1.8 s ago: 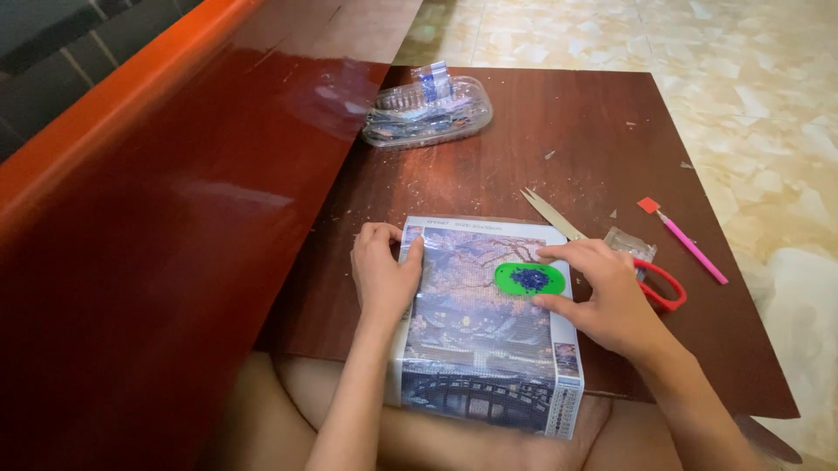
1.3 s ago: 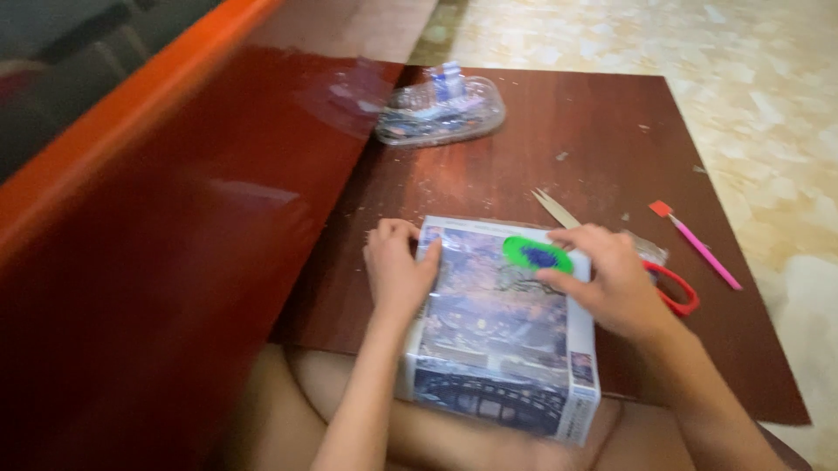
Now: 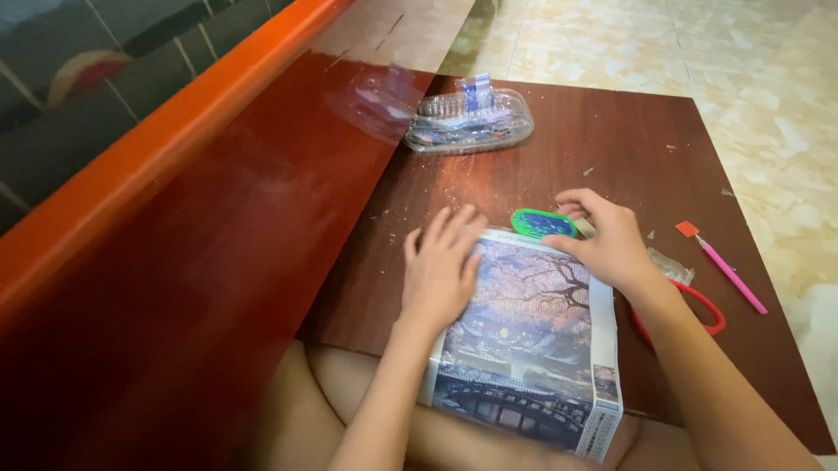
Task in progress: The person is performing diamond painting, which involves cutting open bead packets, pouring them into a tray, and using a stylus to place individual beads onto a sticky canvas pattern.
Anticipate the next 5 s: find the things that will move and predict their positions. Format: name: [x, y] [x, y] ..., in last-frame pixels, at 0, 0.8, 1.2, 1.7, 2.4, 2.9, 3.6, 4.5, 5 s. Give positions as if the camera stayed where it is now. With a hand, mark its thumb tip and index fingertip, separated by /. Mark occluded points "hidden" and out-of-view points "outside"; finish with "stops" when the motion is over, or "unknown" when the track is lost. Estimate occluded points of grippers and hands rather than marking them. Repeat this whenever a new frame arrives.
green oval bead tray: [543, 225] [522, 205] stops
diamond painting canvas: [524, 338] [529, 338] [534, 330] [541, 324] [533, 312] [529, 306] [527, 307] [530, 316] [534, 333]
red-handled scissors: [648, 290] [648, 290] [648, 290] [648, 290] [648, 290] [648, 290] [648, 290] [619, 248] [628, 175]
left hand: [474, 257]/[486, 220] [489, 258]/[477, 234] [489, 252]/[484, 224] [487, 250]/[484, 248] [472, 248]/[471, 241] [469, 258]/[468, 255] [476, 248]/[471, 256] [475, 249]/[464, 236] [472, 257]/[462, 240]
right hand: [547, 247]/[558, 202] [532, 265]/[534, 247] [536, 251]/[532, 243] [541, 247]/[536, 239] [549, 257]/[536, 258] [554, 253]/[539, 260] [560, 253]/[542, 267] [647, 292]/[657, 260] [648, 207]/[653, 195]

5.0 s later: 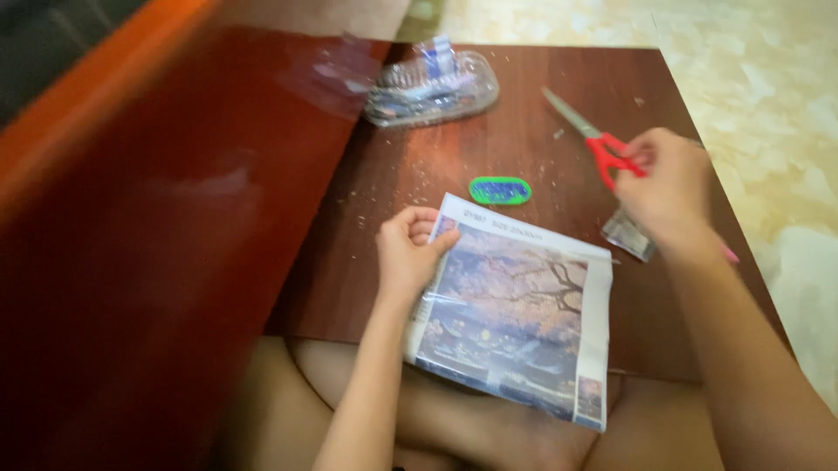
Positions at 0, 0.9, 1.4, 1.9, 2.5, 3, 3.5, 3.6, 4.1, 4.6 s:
diamond painting canvas: [516, 311] [513, 311] [515, 309] [516, 319] [516, 307] [516, 307] [516, 311] [516, 318] [550, 280] [547, 268]
red-handled scissors: [600, 143] [534, 110] stops
pink stylus pen: [720, 246] [688, 204] [677, 201] [599, 182] [470, 132] [472, 131] [512, 118] [534, 135] [606, 106] [528, 163]
small clear bead packet: [628, 234] [628, 234] [633, 226] [536, 141] [411, 96] [403, 101] hidden hidden hidden hidden
left hand: [453, 240]/[441, 223] [455, 241]/[442, 220] [454, 241]/[441, 219] [458, 246]/[443, 224] [472, 248]/[456, 227] [470, 246]/[454, 226] [470, 250]/[453, 228] [463, 250]/[448, 230] [470, 221]/[450, 212] [489, 222]/[459, 197]
right hand: [626, 174]/[629, 161] [680, 200]/[685, 209] [622, 240]/[649, 219] [551, 130]/[559, 140] [430, 87]/[438, 98] [434, 109]/[441, 103] [487, 86]/[493, 87] [514, 105]/[549, 86] [607, 109]/[588, 127] [499, 189]/[535, 153]

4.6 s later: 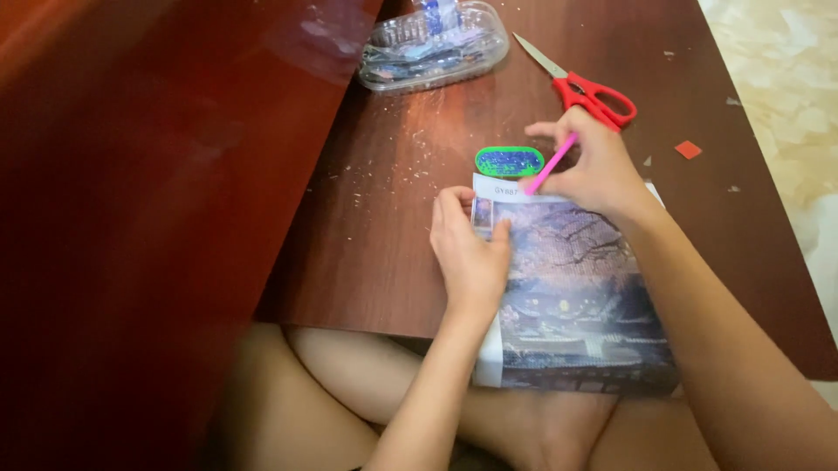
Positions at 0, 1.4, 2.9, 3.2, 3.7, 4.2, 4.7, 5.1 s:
green oval bead tray: [509, 162] [486, 173] [420, 218] stops
pink stylus pen: [554, 161] [546, 179] [508, 140] [436, 165] [506, 168] [532, 160] [453, 153] [444, 176]
left hand: [506, 226]/[473, 199] [499, 233]/[506, 230] [508, 255]/[512, 224] [506, 259]/[508, 248] [509, 252]/[510, 226] [514, 253]/[514, 237] [511, 258]/[511, 256] [513, 263]/[513, 258]
right hand: [518, 188]/[562, 149] [489, 198]/[544, 164] [470, 125]/[460, 165] [425, 175]/[428, 183] [485, 151]/[487, 175] [507, 167]/[501, 205] [425, 172]/[423, 173] [434, 203]/[426, 200]

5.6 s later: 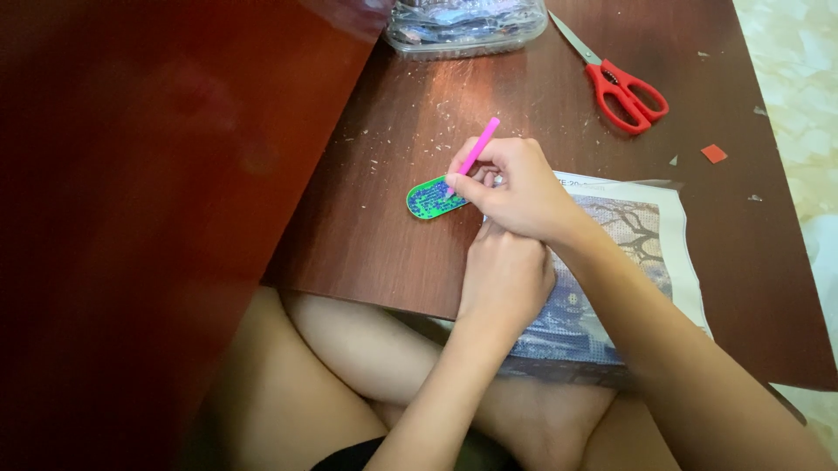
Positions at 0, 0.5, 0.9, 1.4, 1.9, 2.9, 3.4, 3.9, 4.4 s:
pink stylus pen: [473, 157] [587, 141] [579, 152] [575, 156] [571, 158] [571, 158] [571, 157] [607, 148] [615, 141]
left hand: [533, 247]/[534, 245] [540, 245]/[543, 217] [538, 244]/[542, 217] [535, 234]/[532, 216] [537, 233]/[530, 218] [535, 233]/[531, 218] [537, 233]/[530, 218] [534, 235]/[530, 218] [541, 240]/[538, 216]
right hand: [460, 184]/[452, 183] [557, 142]/[555, 144] [551, 156]/[548, 160] [545, 161]/[542, 165] [539, 164]/[537, 167] [541, 165]/[539, 167] [540, 163]/[538, 166] [578, 145]/[573, 149] [588, 131]/[582, 132]

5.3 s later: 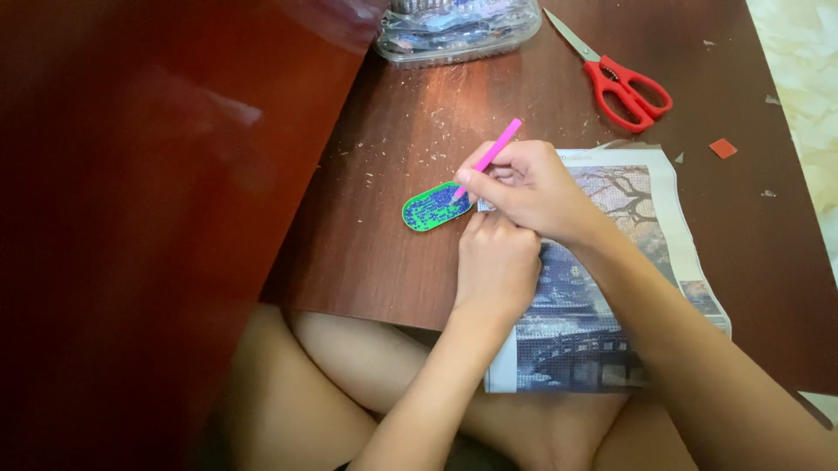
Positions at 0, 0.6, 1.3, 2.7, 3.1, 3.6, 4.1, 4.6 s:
green oval bead tray: [437, 205] [437, 205] [437, 205] [437, 205] [450, 190] [485, 142] stops
pink stylus pen: [486, 161] [474, 164] [579, 135] [592, 139] [599, 139] [597, 138] [587, 136] [552, 104]
left hand: [521, 240]/[525, 245] [518, 238]/[522, 244] [523, 244]/[535, 230] [505, 230]/[513, 207] [459, 215]/[436, 157] [489, 158]/[470, 114] [547, 237]/[545, 212] [546, 249]/[543, 221]
right hand: [466, 177]/[457, 180] [464, 185]/[453, 187] [543, 140]/[545, 136] [560, 136]/[558, 141] [568, 136]/[564, 142] [563, 136]/[560, 140] [552, 136]/[551, 139] [520, 117]/[519, 111]

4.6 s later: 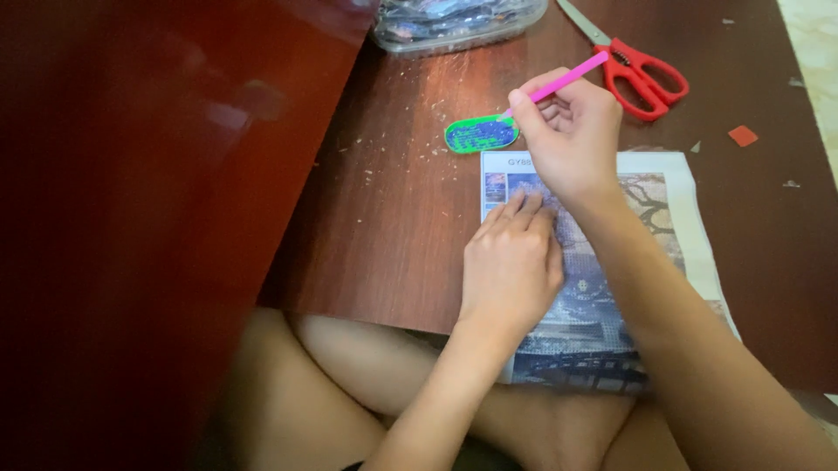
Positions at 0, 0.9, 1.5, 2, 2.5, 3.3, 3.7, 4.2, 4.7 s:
pink stylus pen: [553, 88] [530, 110] [577, 134] [571, 135] [576, 135] [571, 136] stops
right hand: [519, 102]/[518, 96] [504, 123]/[502, 125] [543, 142]/[540, 145] [535, 145]/[535, 147] stops

